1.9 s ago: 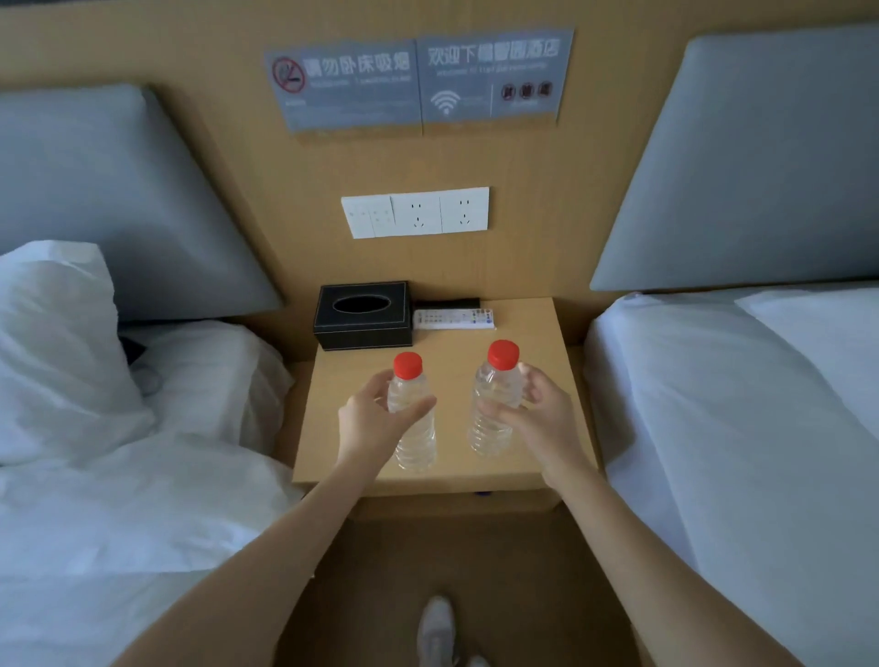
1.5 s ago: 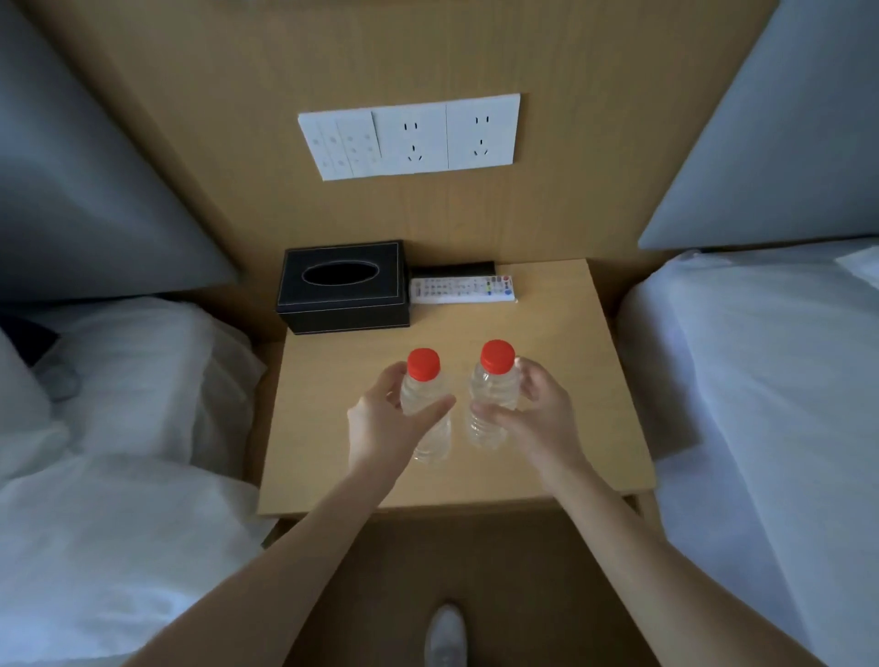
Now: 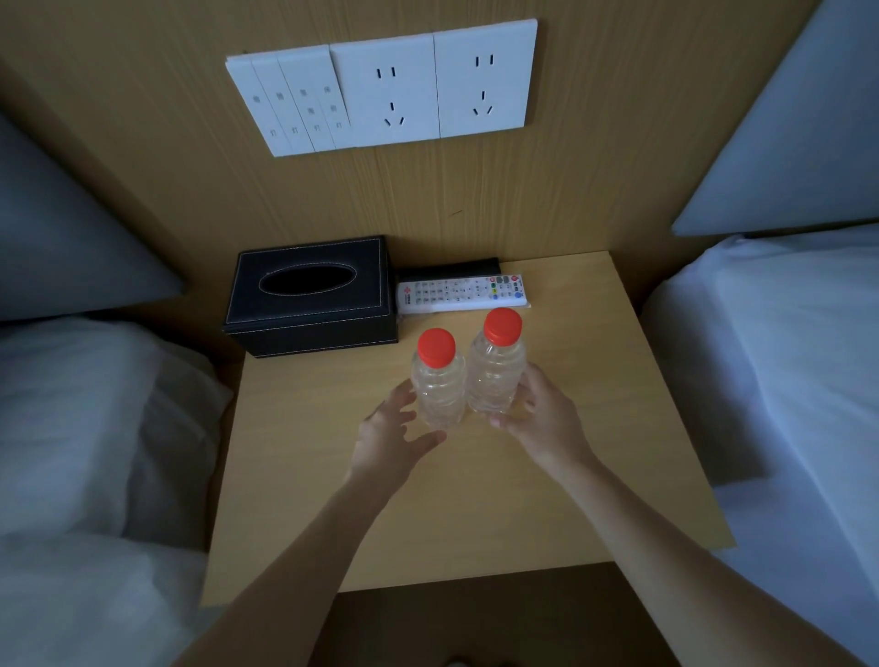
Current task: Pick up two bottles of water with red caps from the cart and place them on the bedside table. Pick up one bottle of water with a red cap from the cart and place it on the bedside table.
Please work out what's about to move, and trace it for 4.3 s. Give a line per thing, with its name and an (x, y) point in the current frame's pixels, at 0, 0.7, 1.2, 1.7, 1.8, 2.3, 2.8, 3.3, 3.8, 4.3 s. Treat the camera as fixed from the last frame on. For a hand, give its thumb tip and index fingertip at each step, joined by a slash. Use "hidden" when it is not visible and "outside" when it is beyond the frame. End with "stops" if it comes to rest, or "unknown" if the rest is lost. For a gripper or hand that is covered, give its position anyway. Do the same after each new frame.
small clear water bottle with red cap: (439, 382) (441, 341) (442, 334) (441, 335) (442, 337) (442, 337) (442, 337) hidden hidden hidden
small clear water bottle with red cap: (494, 364) (492, 332) (492, 328) (493, 326) (494, 326) (494, 326) (494, 326) hidden hidden hidden
left hand: (447, 438)/(421, 383) (449, 387)/(434, 357) (453, 384)/(431, 350) (446, 394)/(417, 344) (443, 401)/(415, 350) (434, 516)/(402, 440) unknown
right hand: (487, 421)/(500, 366) (481, 384)/(496, 339) (484, 382)/(503, 328) (484, 388)/(519, 318) (483, 399)/(519, 328) (537, 509)/(577, 404) unknown

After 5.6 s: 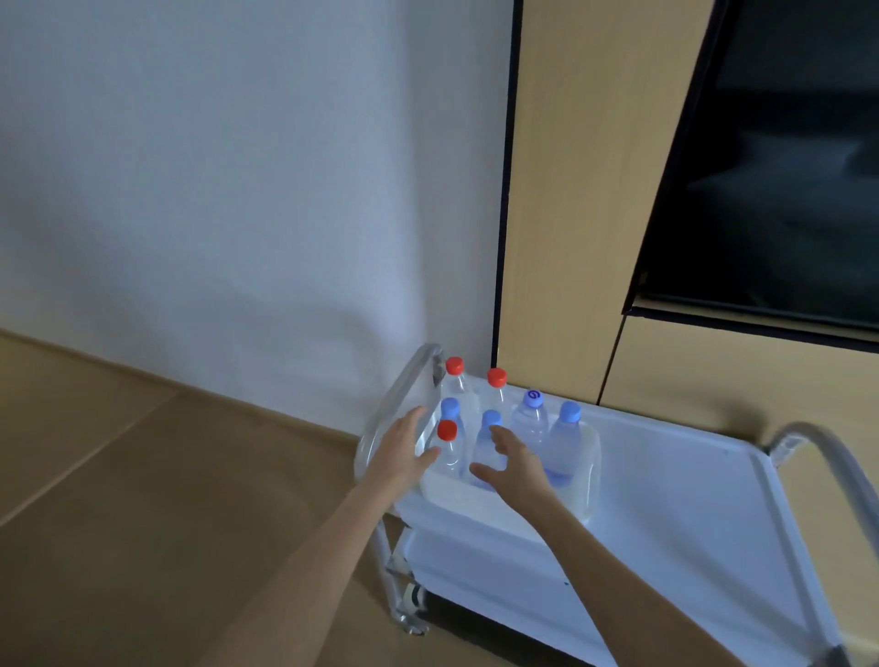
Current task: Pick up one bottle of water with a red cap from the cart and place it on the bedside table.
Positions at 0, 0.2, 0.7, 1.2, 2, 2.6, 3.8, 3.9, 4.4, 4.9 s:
small clear water bottle with red cap: (448, 452) (448, 452) (448, 452) (445, 441) (394, 405) hidden hidden hidden hidden hidden
left hand: (439, 443)/(424, 403) (442, 444)/(432, 404) (455, 450)/(453, 427) (454, 436)/(454, 423) (387, 376)/(384, 364) unknown
right hand: (471, 466)/(490, 432) (454, 459)/(474, 425) (449, 481)/(464, 455) (445, 473)/(455, 448) (396, 453)/(396, 422) unknown

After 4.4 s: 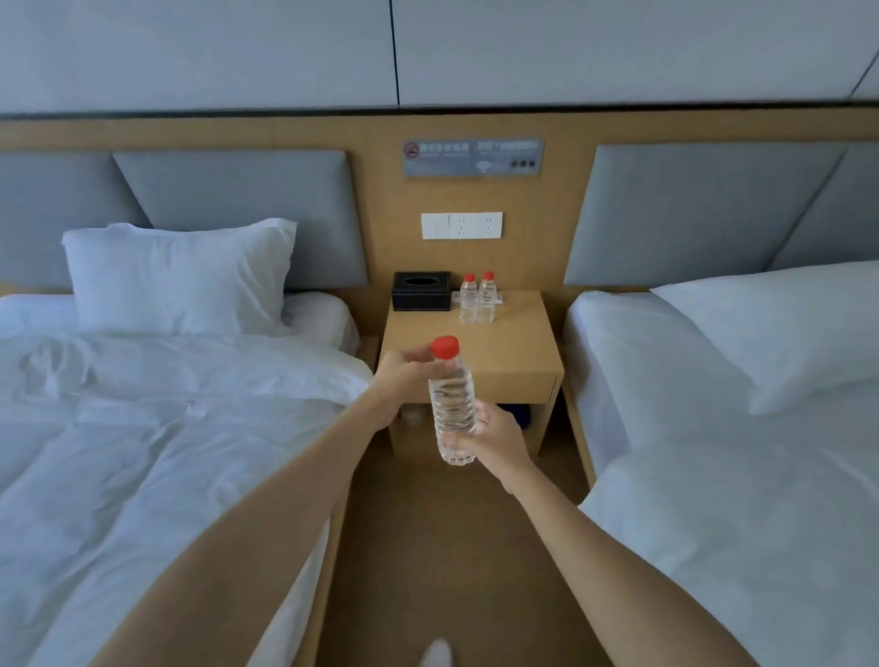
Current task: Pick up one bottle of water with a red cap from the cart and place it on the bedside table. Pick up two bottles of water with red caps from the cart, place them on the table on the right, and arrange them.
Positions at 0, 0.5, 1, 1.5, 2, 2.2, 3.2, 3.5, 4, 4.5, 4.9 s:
small clear water bottle with red cap: (452, 402) (489, 275) (482, 292) (479, 300) (480, 298) (478, 299) (469, 258) hidden hidden hidden hidden
left hand: (466, 363)/(456, 353) (492, 260)/(487, 253) (484, 287)/(481, 280) (479, 298)/(474, 292) (475, 303)/(469, 299) (474, 303)/(468, 299) (592, 290)/(614, 277) (861, 497)/outside unknown
right hand: (440, 438)/(449, 411) (476, 303)/(487, 297) (471, 318)/(485, 312) (470, 324)/(481, 318) (469, 325)/(484, 319) (469, 325)/(484, 318) (599, 334)/(634, 312) outside unknown

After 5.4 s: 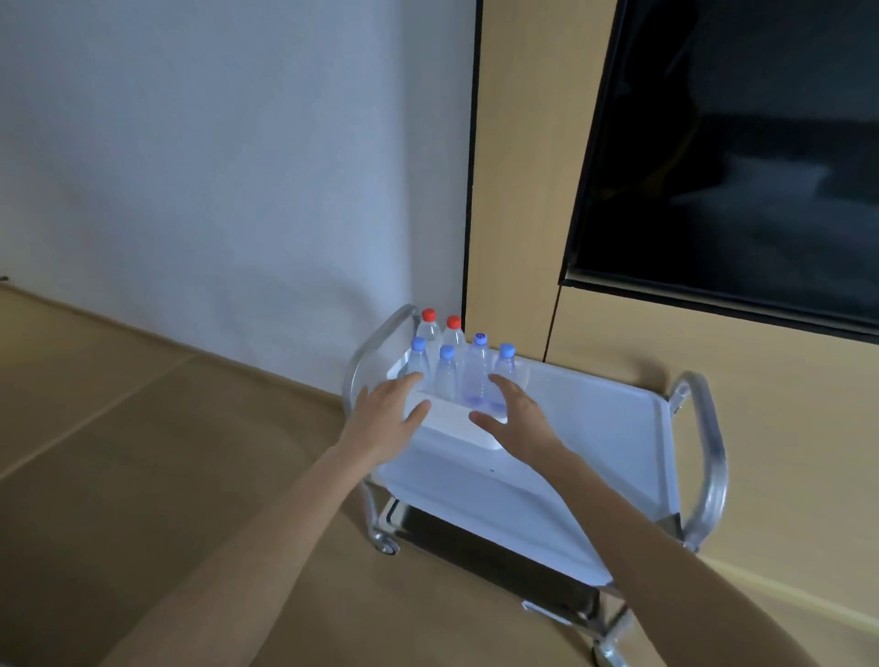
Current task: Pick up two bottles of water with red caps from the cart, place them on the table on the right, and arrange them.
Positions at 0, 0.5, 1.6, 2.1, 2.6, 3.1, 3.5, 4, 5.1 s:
tall clear water bottle with red cap: (429, 334) (429, 334) (428, 334) (428, 332) (427, 305) (442, 248) (532, 237) outside outside
tall clear water bottle with red cap: (453, 340) (453, 340) (453, 341) (452, 341) (451, 313) (470, 261) (571, 257) outside hidden
left hand: (426, 400)/(420, 372) (407, 310)/(407, 296) (430, 336)/(433, 322) (434, 337)/(437, 322) (436, 308)/(435, 301) (459, 249)/(453, 238) (556, 232)/(566, 212) outside unknown
right hand: (471, 415)/(491, 375) (448, 326)/(465, 305) (447, 346)/(458, 330) (446, 347)/(456, 333) (448, 313)/(461, 304) (474, 253)/(485, 244) (582, 241)/(595, 229) outside unknown

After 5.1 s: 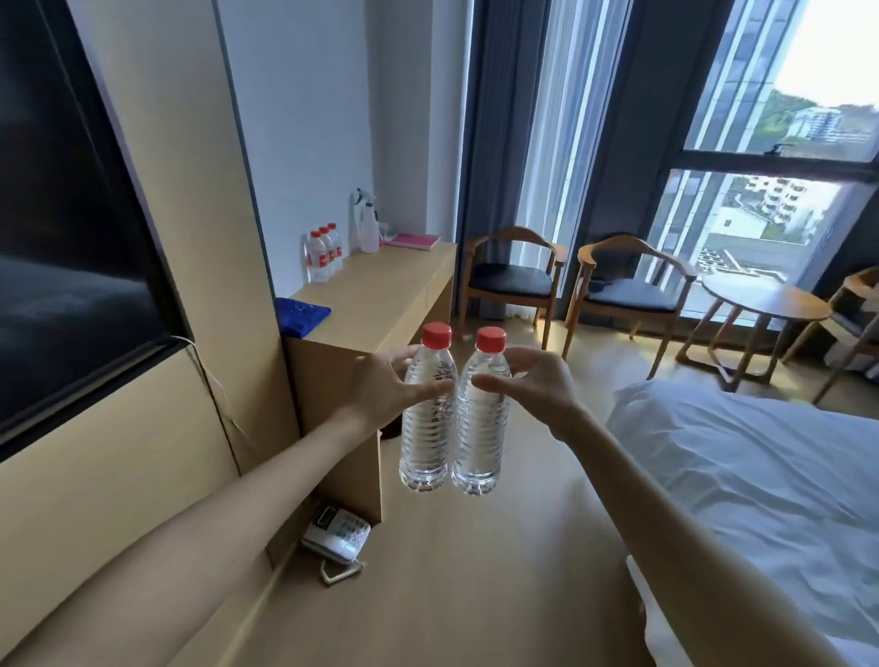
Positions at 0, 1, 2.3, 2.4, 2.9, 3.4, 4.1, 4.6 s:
tall clear water bottle with red cap: (429, 408) (390, 238) (358, 244) (356, 245) (356, 246) (352, 256) (328, 267) (304, 273)
tall clear water bottle with red cap: (482, 411) (409, 237) (366, 240) (363, 241) (364, 242) (360, 256) (336, 264) (314, 269)
left hand: (451, 389)/(438, 360) (400, 222)/(384, 226) (363, 234)/(345, 239) (360, 235)/(342, 240) (361, 242)/(342, 237) (366, 257)/(341, 256) (342, 273)/(329, 268) (321, 278)/(304, 276)
right hand: (472, 382)/(480, 360) (402, 226)/(404, 222) (361, 237)/(354, 233) (359, 237)/(352, 234) (362, 239)/(352, 235) (373, 263)/(358, 257) (351, 272)/(339, 266) (329, 276)/(317, 271)

